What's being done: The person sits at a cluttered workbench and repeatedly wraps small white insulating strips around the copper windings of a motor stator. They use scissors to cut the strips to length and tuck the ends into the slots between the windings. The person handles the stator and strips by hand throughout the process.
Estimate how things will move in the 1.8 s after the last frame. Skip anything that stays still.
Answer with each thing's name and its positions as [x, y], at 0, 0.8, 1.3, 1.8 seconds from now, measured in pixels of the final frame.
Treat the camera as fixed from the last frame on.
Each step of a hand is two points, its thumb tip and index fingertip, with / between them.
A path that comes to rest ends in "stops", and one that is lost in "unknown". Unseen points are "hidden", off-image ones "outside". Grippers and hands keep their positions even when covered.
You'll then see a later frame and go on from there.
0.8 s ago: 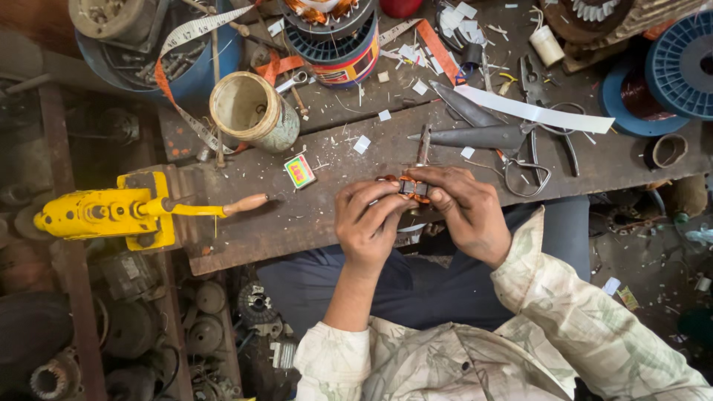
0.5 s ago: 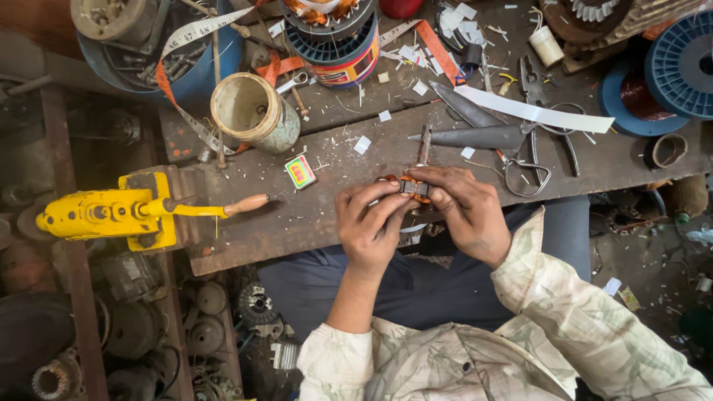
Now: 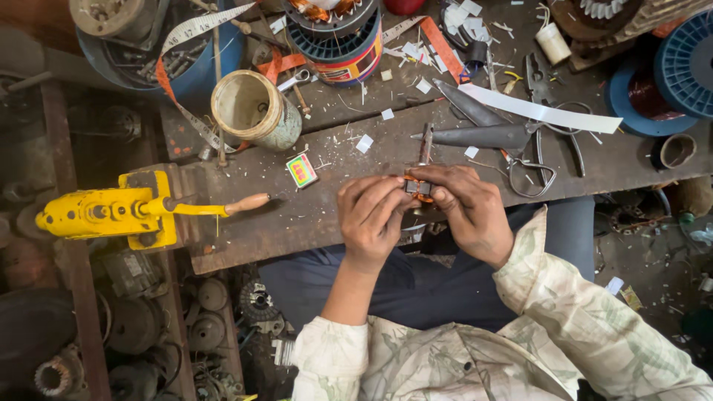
small motor armature with copper windings and shaft: [418, 187] [419, 167] stops
left hand: [416, 197]/[403, 191] [416, 172]/[407, 166] stops
right hand: [433, 189]/[418, 172] [431, 174]/[434, 163] [432, 165]/[437, 153] [434, 163]/[430, 156]

